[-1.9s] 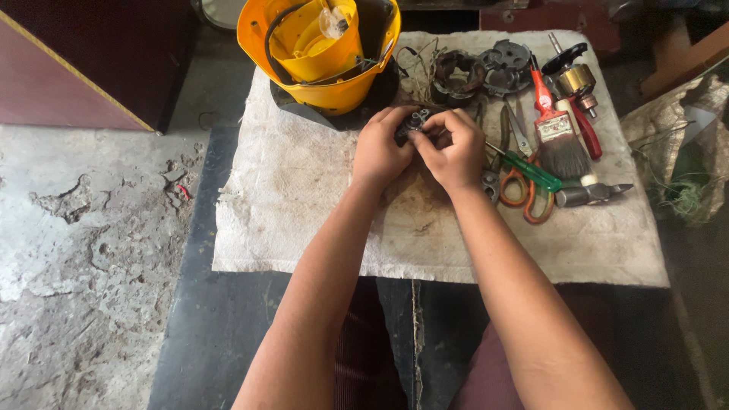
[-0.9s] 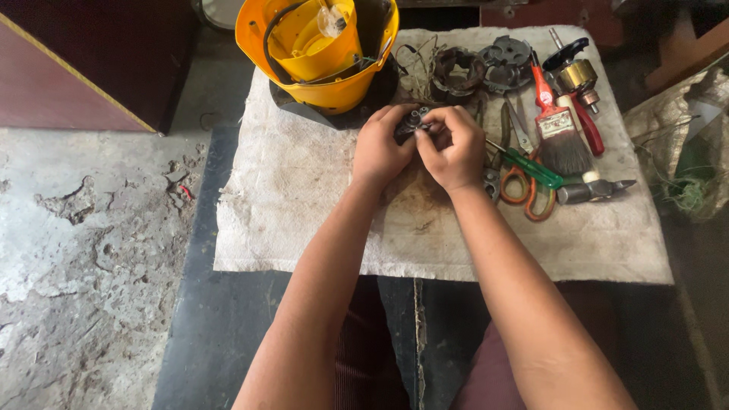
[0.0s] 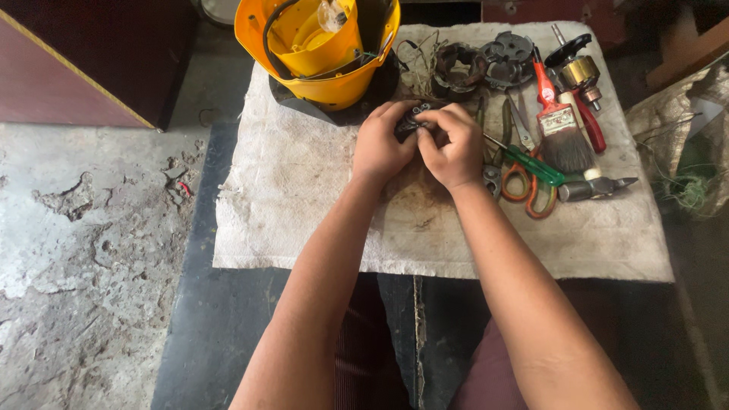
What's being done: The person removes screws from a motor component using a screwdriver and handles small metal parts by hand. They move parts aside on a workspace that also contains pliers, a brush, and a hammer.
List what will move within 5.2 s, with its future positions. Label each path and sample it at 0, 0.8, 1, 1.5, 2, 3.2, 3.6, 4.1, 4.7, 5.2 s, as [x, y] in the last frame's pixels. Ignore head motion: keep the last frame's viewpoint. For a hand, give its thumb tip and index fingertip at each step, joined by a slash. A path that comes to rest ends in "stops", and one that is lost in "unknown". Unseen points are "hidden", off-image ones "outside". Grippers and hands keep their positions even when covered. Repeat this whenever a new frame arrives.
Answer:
green-handled screwdriver: [524, 159] [524, 159] [524, 159] [524, 159] [524, 159] [524, 159] [524, 159] [524, 159] [512, 141] [463, 89]
right hand: [422, 129]/[420, 119] [424, 127]/[421, 118] [421, 125]/[424, 121] [423, 128]/[423, 119] [419, 125]/[424, 116] [420, 122]/[421, 115] [419, 121]/[426, 119] [445, 104]/[443, 94] [529, 157]/[533, 110] [458, 96]/[466, 80]

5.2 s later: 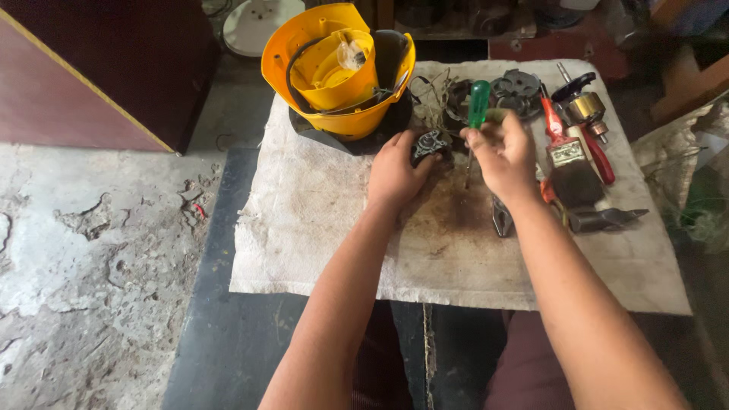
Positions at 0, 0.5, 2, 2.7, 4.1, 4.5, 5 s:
dark metal motor end bracket: [428, 145] [433, 146] [440, 149] [437, 149] [430, 152] [430, 155] [419, 156]
green-handled screwdriver: [475, 123] [538, 113] [507, 120] [484, 104] [452, 106] [461, 107] [450, 110]
right hand: [469, 129]/[477, 115] [539, 117]/[531, 110] [476, 130]/[516, 94] [452, 132]/[458, 113] [435, 140]/[436, 134] [433, 142]/[439, 137] [427, 145]/[441, 137]

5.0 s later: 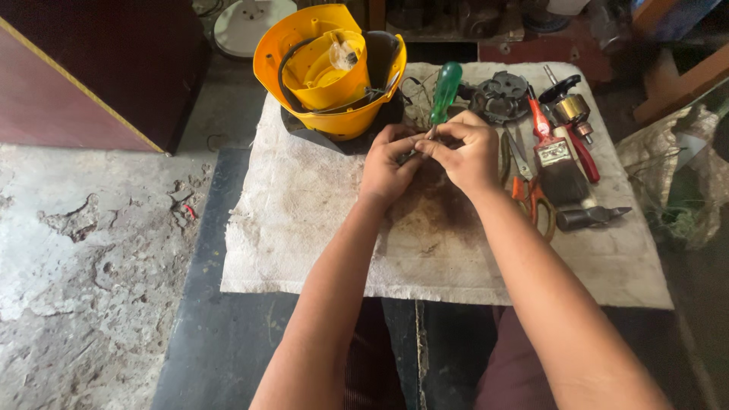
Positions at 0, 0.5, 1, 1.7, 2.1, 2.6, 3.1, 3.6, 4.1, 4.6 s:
dark metal motor end bracket: [410, 155] [414, 149] [423, 142] stops
left hand: [422, 158]/[426, 136] [420, 154]/[422, 141] [421, 153]/[423, 140] [423, 160]/[424, 121] [427, 158]/[419, 126] stops
right hand: [418, 144]/[431, 136] [416, 143]/[422, 120] [429, 86]/[429, 55] [429, 107]/[429, 90] [416, 98]/[417, 75] [417, 93]/[441, 74] [445, 109]/[438, 88] [439, 103]/[463, 79] [453, 117]/[441, 94] [445, 108]/[453, 88]

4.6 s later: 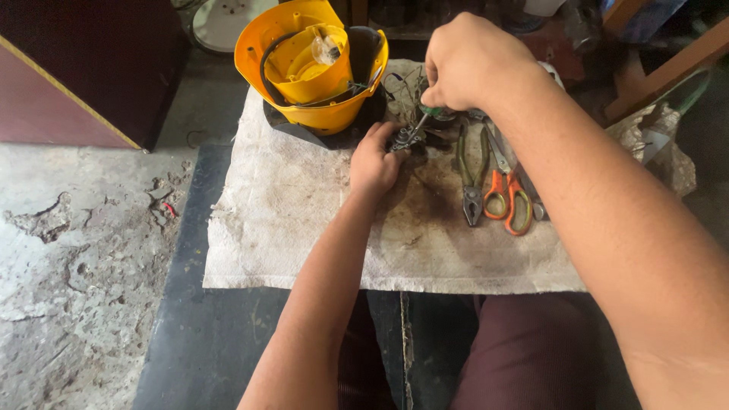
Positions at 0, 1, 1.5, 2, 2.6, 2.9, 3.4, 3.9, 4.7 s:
green-handled screwdriver: [429, 110] [416, 125] [418, 123] [418, 125] stops
right hand: [432, 105]/[439, 86] [430, 106]/[433, 92] [425, 117]/[441, 91] [446, 105]/[438, 97] [446, 113]/[440, 97] [437, 110]/[436, 94] [447, 113]/[440, 100] [454, 128]/[448, 109] [435, 113]/[439, 99]

